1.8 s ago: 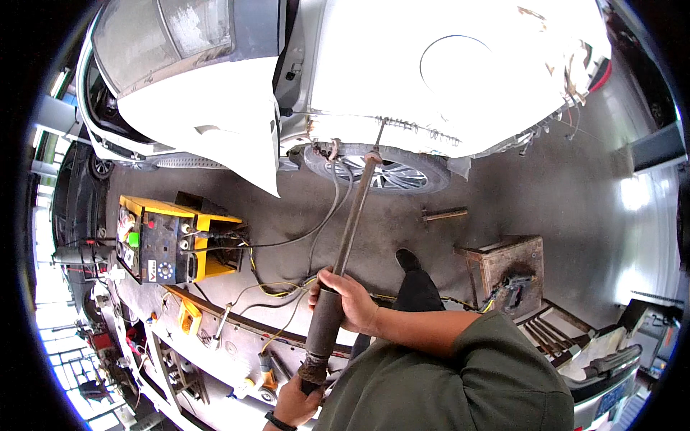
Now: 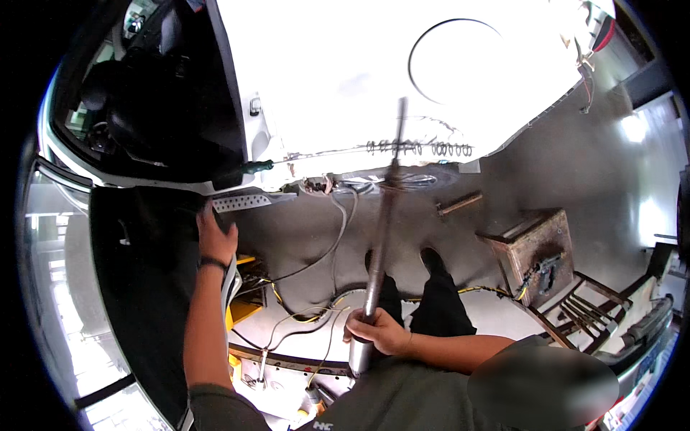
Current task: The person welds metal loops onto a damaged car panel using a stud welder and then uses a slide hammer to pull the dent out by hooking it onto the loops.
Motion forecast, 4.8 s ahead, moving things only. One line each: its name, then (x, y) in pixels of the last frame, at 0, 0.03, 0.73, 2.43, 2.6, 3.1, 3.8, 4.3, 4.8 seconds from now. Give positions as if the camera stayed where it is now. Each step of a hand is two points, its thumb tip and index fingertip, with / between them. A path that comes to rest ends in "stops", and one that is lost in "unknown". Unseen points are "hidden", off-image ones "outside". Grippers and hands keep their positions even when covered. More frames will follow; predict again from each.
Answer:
slide hammer: (377, 269) (383, 270) (469, 282) (481, 271) (478, 268) (473, 264) (475, 263) (469, 263) (475, 264)
white rear car door: (124, 296) (141, 229) stops
long green-handled screwdriver: (318, 154) (318, 154) (326, 152) (346, 147) stops
left hand: (231, 226)/(212, 201) (233, 215)/(212, 189) (258, 166)/(262, 153) (268, 166)/(269, 152) (269, 167)/(269, 153) (271, 171)/(271, 156) (272, 167)/(273, 157) (270, 167)/(272, 155) (273, 156)/(272, 152)
right hand: (349, 325)/(349, 334) (349, 325)/(349, 333) (388, 304)/(384, 308) (409, 289)/(404, 294) (408, 287)/(406, 293) (405, 283)/(400, 289) (410, 282)/(406, 290) stops

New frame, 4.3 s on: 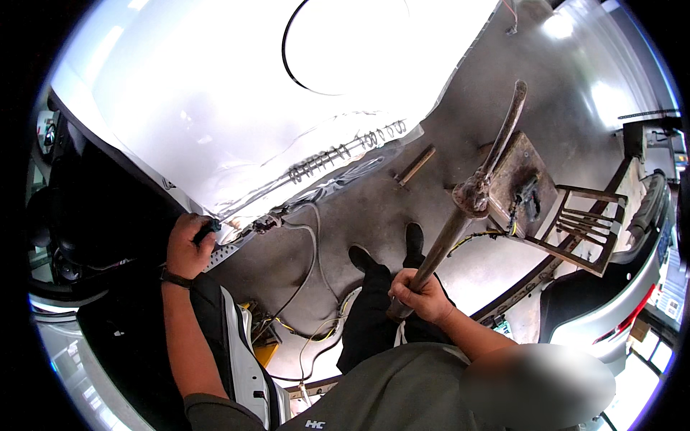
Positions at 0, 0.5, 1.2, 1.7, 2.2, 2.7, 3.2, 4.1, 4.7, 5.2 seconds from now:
slide hammer: (446, 239) (453, 238) (390, 250) (385, 295) (386, 304) (384, 335) (405, 341) (419, 336) (426, 341) (429, 357)
white rear car door: (132, 364) (132, 364) (159, 422) outside outside outside outside outside stops
left hand: (210, 236)/(206, 223) (206, 227)/(204, 221) (200, 361)/(189, 363) (241, 412)/(222, 410) (251, 424)/(235, 422) outside outside (459, 402)/(456, 394) (486, 392)/(476, 393) (490, 410)/(480, 411)
right hand: (395, 288)/(397, 294) (394, 287)/(395, 293) (384, 297)/(389, 305) (387, 327)/(405, 332) (377, 319)/(393, 327) (372, 346)/(382, 352) (389, 340)/(395, 345) (403, 347)/(405, 344) (413, 352)/(415, 354) (429, 364)/(427, 369)

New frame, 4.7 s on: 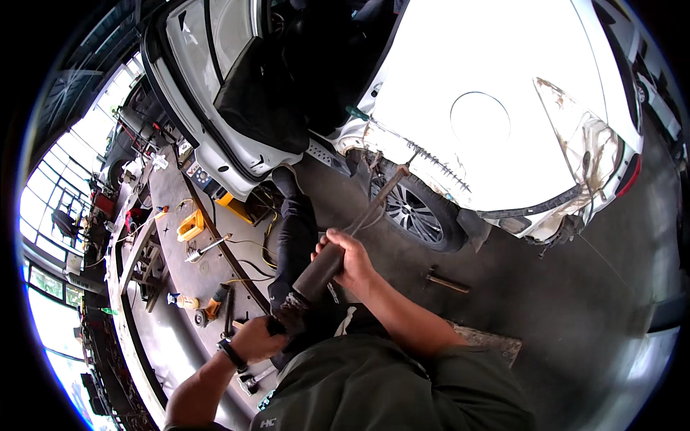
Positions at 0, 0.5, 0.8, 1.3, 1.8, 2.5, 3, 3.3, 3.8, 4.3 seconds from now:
slide hammer: (345, 239) (333, 243) (342, 237) (352, 243) (345, 230) (311, 245) (403, 250) (424, 314) (415, 358) (428, 360)
white rear car door: (226, 97) (226, 97) (226, 97) (226, 97) (226, 97) (226, 97) (222, 83) (241, 72) stops
left hand: (288, 339)/(282, 337) (270, 341)/(264, 339) (269, 339)/(264, 333) (301, 340)/(302, 331) (271, 330)/(268, 323) (260, 352)/(256, 345) (233, 204)/(236, 199) (265, 235)/(267, 232) (282, 252)/(287, 250) (287, 255)/(292, 253)
right hand: (337, 227)/(333, 233) (332, 236)/(325, 240) (328, 232)/(322, 233) (335, 238)/(330, 243) (329, 215)/(323, 223) (267, 266)/(268, 267) (361, 244)/(353, 248) (399, 278)/(389, 283) (395, 338)/(387, 344) (407, 337)/(405, 342)

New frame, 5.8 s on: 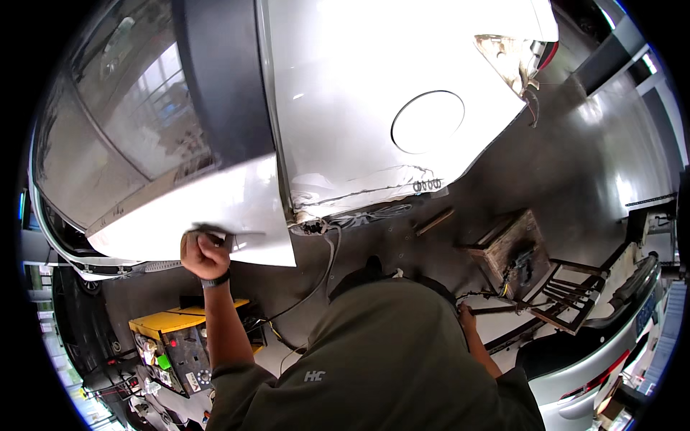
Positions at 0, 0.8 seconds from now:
slide hammer: (496, 310) (517, 326)
white rear car door: (183, 189) (202, 147)
left hand: (199, 232)/(209, 238) (203, 165)/(211, 160)
right hand: (463, 301)/(461, 307) (496, 308)/(490, 312)

